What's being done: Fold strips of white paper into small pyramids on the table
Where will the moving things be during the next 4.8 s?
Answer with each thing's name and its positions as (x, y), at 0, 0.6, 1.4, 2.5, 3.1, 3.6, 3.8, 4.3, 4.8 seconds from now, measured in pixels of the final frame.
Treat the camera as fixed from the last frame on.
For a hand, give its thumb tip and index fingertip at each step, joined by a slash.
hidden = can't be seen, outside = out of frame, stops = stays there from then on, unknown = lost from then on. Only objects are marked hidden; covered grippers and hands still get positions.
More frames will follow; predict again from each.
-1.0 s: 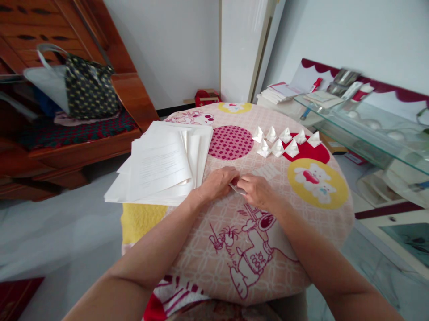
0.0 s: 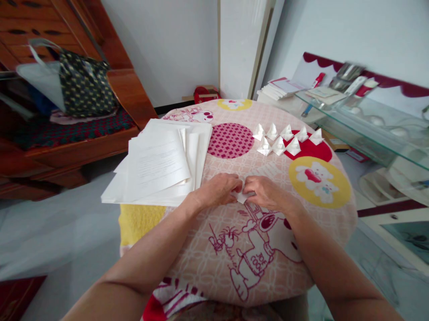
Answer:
folded white paper: (242, 193) (243, 188) (243, 186) (243, 186) (242, 186) (242, 185) (243, 187) (239, 186) (239, 183)
left hand: (234, 197)/(238, 195) (235, 188)/(236, 192) (234, 184)/(231, 189) (234, 185)/(230, 187) stops

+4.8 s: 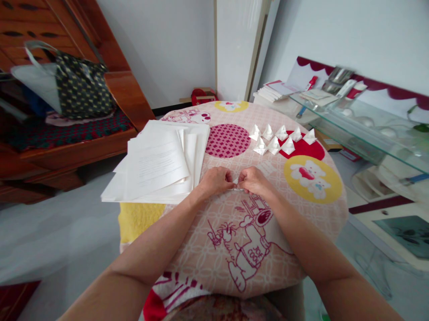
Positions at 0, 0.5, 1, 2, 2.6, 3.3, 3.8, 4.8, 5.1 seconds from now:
folded white paper: (236, 182) (236, 182) (236, 183) (235, 184) (242, 188) (237, 166) (239, 168) (242, 170) (240, 171)
left hand: (233, 184)/(229, 184) (233, 185)/(230, 184) (229, 188)/(230, 185) (228, 187)/(230, 186) (236, 187)/(234, 185) (235, 167)/(230, 169) (235, 171)/(234, 171) (240, 174)/(237, 174) (240, 162)/(239, 171)
right hand: (240, 187)/(239, 186) (241, 187)/(239, 187) (239, 187)/(239, 186) (241, 189)/(239, 187) (243, 171)/(245, 173) (247, 166)/(244, 171) (240, 170)/(239, 175) stops

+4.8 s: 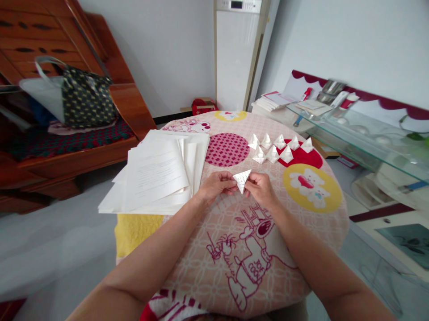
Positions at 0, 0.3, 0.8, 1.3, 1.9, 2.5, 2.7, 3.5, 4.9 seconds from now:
folded white paper: (241, 179) (240, 181) (238, 183) (237, 185) (238, 190) (237, 186) (237, 184) (235, 182) (234, 182)
left hand: (240, 184)/(236, 183) (239, 172)/(239, 180) (242, 175)/(240, 180) (240, 179)/(237, 185) (240, 182)/(234, 191) (242, 181)/(238, 187) (240, 179)/(237, 186) (239, 177)/(233, 184) (235, 171)/(225, 184)
right hand: (242, 183)/(242, 188) (243, 182)/(239, 187) (242, 181)/(235, 178) (242, 180)/(240, 184) (239, 183)/(242, 191) (239, 180)/(241, 187) (237, 181)/(240, 189) (235, 188)/(238, 195) (235, 187)/(238, 196)

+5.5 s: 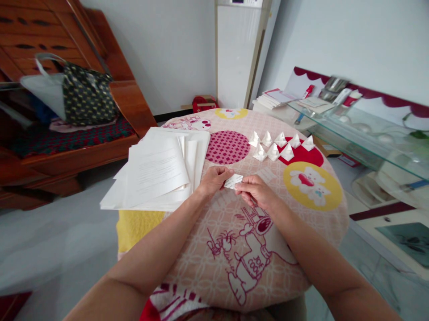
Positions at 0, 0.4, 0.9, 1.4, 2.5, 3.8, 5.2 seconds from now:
folded white paper: (234, 181) (234, 181) (239, 197) (239, 197) (239, 196) (239, 196) (240, 192)
left hand: (237, 170)/(228, 181) (237, 170)/(227, 181) (243, 186)/(236, 193) (233, 197)/(236, 195) (231, 197)/(233, 199) (231, 191)/(231, 195) (237, 188)/(233, 192)
right hand: (235, 186)/(238, 194) (236, 185)/(239, 194) (241, 194)/(249, 197) (246, 197)/(243, 199) (244, 197)/(243, 202) (243, 193)/(247, 196) (245, 185)/(248, 189)

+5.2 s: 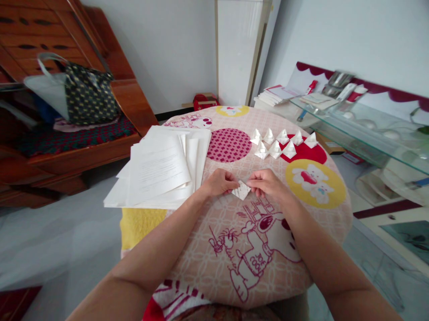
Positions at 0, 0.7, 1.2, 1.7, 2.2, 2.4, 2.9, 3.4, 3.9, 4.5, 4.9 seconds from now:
folded white paper: (241, 190) (242, 182) (243, 185) (244, 185) (245, 186) (244, 185) (247, 182) (245, 180) (247, 173) (242, 180) (242, 189)
left hand: (239, 186)/(235, 190) (239, 178)/(234, 181) (241, 180)/(237, 183) (245, 182)/(240, 186) (244, 186)/(241, 189) (245, 186)/(242, 188) (244, 188)/(245, 183) (244, 175)/(238, 178) (243, 180)/(240, 181) (235, 180)/(239, 181) (235, 192)/(237, 197)
right hand: (246, 183)/(250, 187) (248, 179)/(249, 184) (243, 181)/(245, 186) (242, 180)/(245, 186) (240, 179)/(245, 187) (241, 178)/(245, 186) (244, 177)/(248, 184) (242, 180)/(243, 181) (245, 176)/(245, 178) (246, 180)/(246, 187) (246, 193)/(247, 199)

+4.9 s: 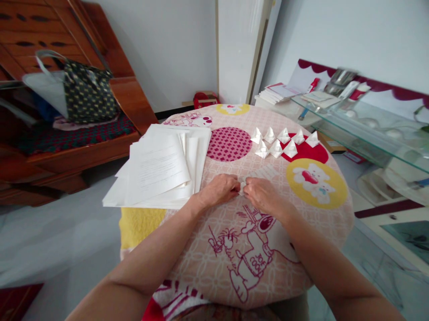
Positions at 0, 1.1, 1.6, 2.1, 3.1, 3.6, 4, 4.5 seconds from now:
left hand: (235, 192)/(237, 196) (238, 185)/(237, 189) (239, 184)/(236, 189) (239, 185)/(235, 189) (237, 183)/(236, 186) (237, 183)/(236, 186) (240, 184)/(238, 184) (240, 183)/(241, 184)
right hand: (246, 192)/(247, 199) (248, 189)/(250, 194) (248, 191)/(250, 193) (249, 191)/(252, 195) (248, 188)/(251, 192) stops

